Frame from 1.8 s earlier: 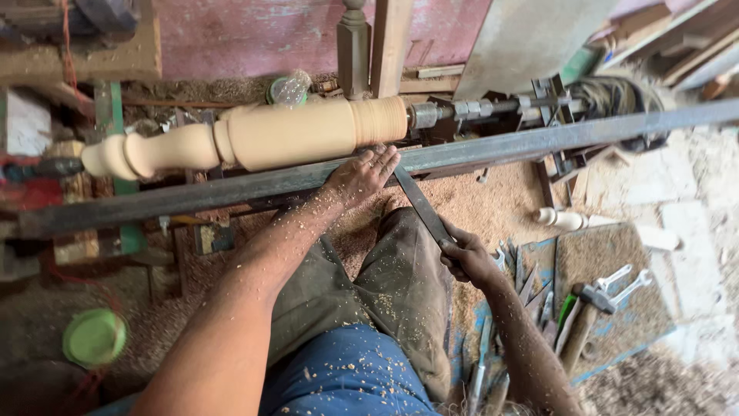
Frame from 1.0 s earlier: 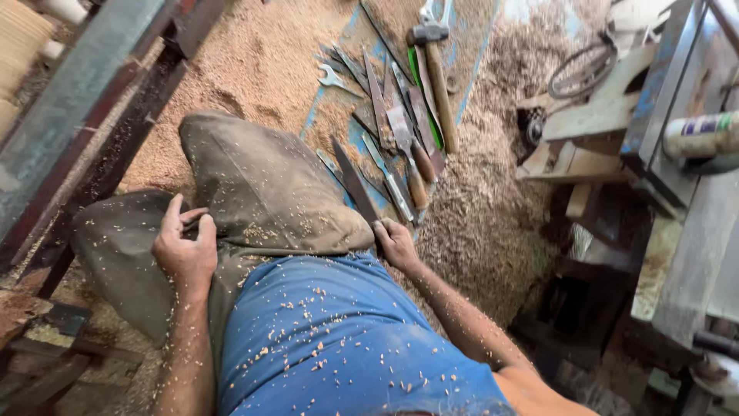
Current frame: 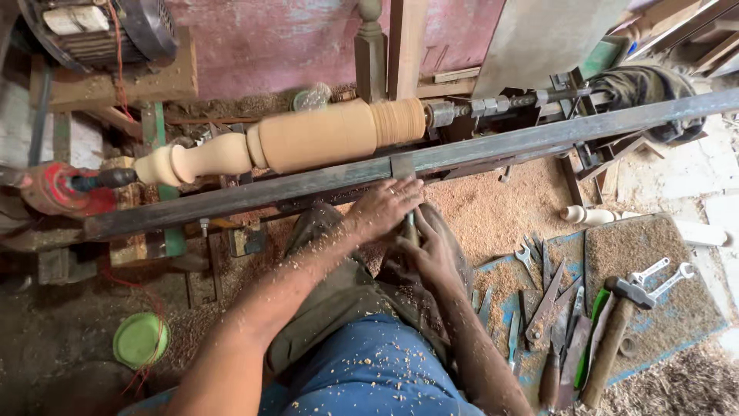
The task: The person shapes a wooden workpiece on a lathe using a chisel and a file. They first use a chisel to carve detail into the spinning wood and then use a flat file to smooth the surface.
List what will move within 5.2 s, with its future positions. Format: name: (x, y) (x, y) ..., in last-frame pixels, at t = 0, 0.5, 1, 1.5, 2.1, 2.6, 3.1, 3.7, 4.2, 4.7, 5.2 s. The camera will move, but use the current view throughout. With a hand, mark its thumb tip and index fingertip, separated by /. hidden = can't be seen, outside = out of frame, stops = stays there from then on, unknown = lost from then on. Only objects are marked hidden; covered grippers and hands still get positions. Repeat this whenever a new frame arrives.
wide-bladed chisel with light handle: (408, 203) (406, 197) (413, 194) (430, 187) (447, 184) (468, 205) (448, 195) (430, 189) (424, 187) (431, 183) (437, 180)
left hand: (405, 203)/(426, 195) (405, 188)/(417, 185) (405, 184)/(423, 183) (418, 180)/(436, 177) (432, 172)/(451, 173) (415, 145)/(401, 103) (433, 220)/(444, 184) (416, 206)/(433, 183) (411, 204)/(425, 181) (409, 205)/(418, 181) (404, 204)/(417, 182)
right hand: (401, 240)/(421, 210) (401, 228)/(412, 194) (412, 226)/(423, 190) (425, 224)/(433, 195) (441, 223)/(445, 186) (454, 244)/(463, 207) (433, 223)/(441, 195) (422, 222)/(431, 190) (417, 222)/(424, 193) (412, 223)/(417, 190) (409, 221)/(416, 189)

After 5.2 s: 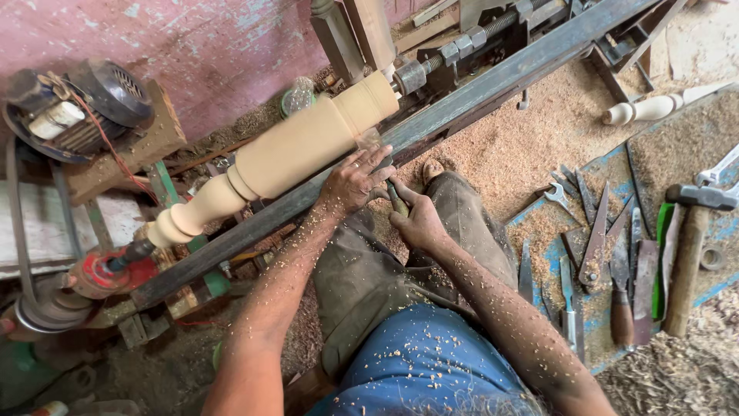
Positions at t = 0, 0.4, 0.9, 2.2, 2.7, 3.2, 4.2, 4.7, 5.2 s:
wide-bladed chisel with light handle: (388, 181) (393, 180) (475, 191) hidden (569, 288) stops
chisel with brown wooden handle: (620, 290) (620, 290) hidden (546, 213) (510, 219) (473, 224) (406, 190) (408, 187) (414, 184)
left hand: (389, 195)/(394, 167) (394, 191)/(396, 163) (426, 207)/(429, 191) unknown
right hand: (395, 216)/(394, 177) (403, 213)/(395, 174) (475, 237)/(471, 214) (539, 246)/(550, 217) (491, 244)/(496, 233) (457, 248)/(466, 208) (413, 221)/(415, 188) (412, 218)/(415, 184) (419, 217)/(422, 182)

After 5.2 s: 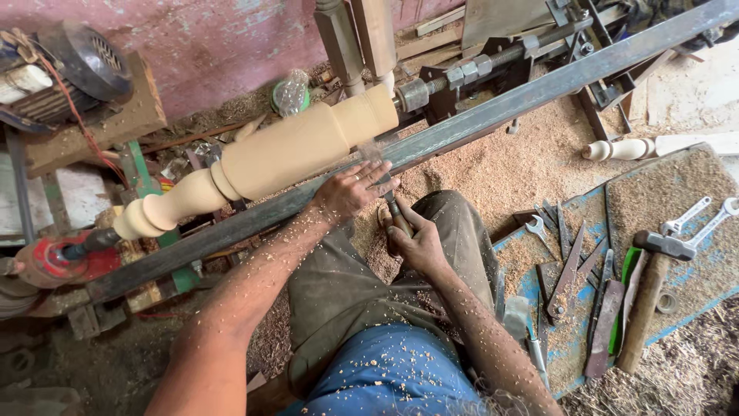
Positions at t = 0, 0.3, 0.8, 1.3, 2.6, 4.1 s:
chisel with brown wooden handle: (388, 196) (393, 192) (406, 188) (413, 182) (404, 186) (382, 195)
left hand: (379, 184)/(398, 179) (380, 181)/(401, 176) (384, 174)/(408, 169) (383, 167)/(410, 162) (393, 164)/(411, 154) (374, 170)/(393, 161)
right hand: (390, 229)/(396, 195) (394, 225)/(400, 192) (402, 220)/(408, 187) (408, 215)/(414, 180) (411, 219)/(417, 179) (392, 227)/(396, 186)

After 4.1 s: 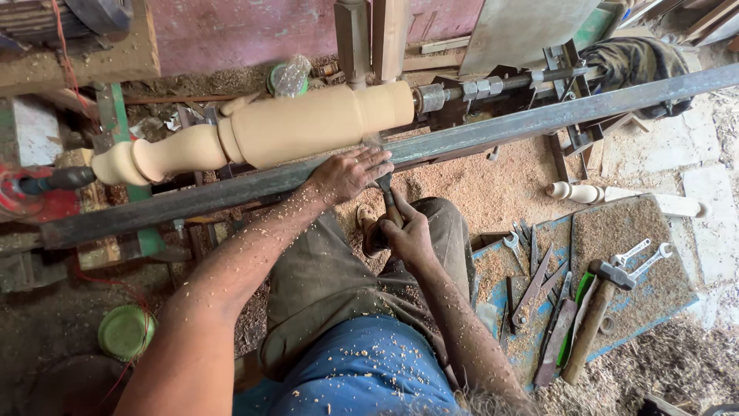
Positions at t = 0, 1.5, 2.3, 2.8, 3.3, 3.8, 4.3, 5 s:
chisel with brown wooden handle: (387, 191) (402, 176) (412, 171) (467, 236) (493, 336) (493, 336) hidden hidden
metal dividers: (533, 289) (533, 289) (533, 289) (533, 289) (533, 289) (535, 278) (531, 306) (394, 164)
left hand: (372, 170)/(392, 165) (363, 158)/(391, 153) (367, 150)/(403, 149) (451, 234)/(469, 216) unknown
right hand: (385, 225)/(393, 187) (390, 215)/(394, 179) (399, 215)/(401, 179) (437, 262)/(447, 243) (508, 321)/(522, 318) (509, 317)/(517, 301) (509, 329)/(505, 315) (397, 194)/(406, 162)

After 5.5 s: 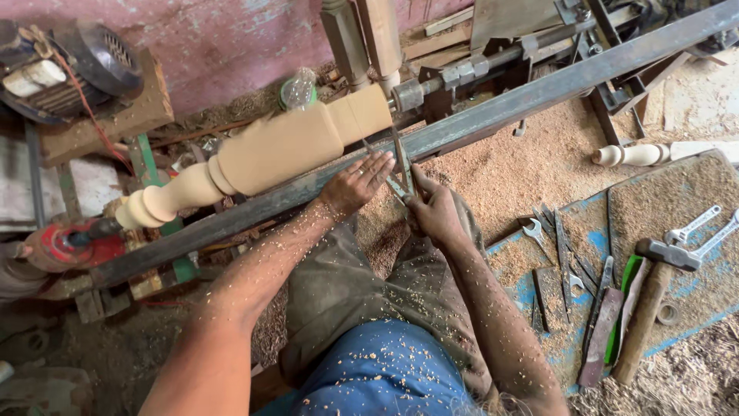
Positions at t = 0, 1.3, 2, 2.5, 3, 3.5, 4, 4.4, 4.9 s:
metal dividers: (398, 173) (395, 179) (448, 215) (440, 69) outside outside outside outside outside
left hand: (376, 174)/(391, 160) (369, 171)/(383, 154) (378, 213)/(386, 193) (383, 261)/(387, 248) (362, 241)/(361, 228) (432, 174)/(433, 164) (485, 128)/(488, 120) (489, 122)/(491, 116) (484, 117)/(484, 113)
right hand: (409, 198)/(417, 167) (407, 202)/(419, 166) (448, 234)/(467, 200) (565, 327)/(599, 309) outside outside outside outside outside

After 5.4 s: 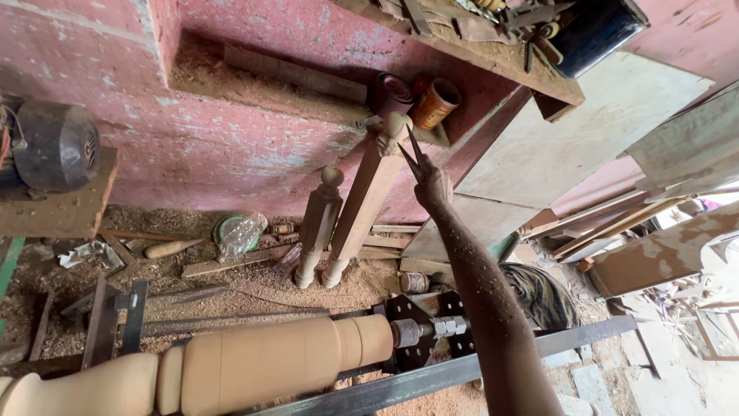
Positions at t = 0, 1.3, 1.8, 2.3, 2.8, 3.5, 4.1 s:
metal dividers: (412, 155) (441, 149) outside outside outside outside outside
left hand: (413, 341)/(409, 339) (283, 379)/(283, 372) outside outside/(350, 405) (322, 412)/(352, 397) outside outside
right hand: (425, 180)/(423, 154) (450, 169)/(450, 143) outside outside outside outside outside

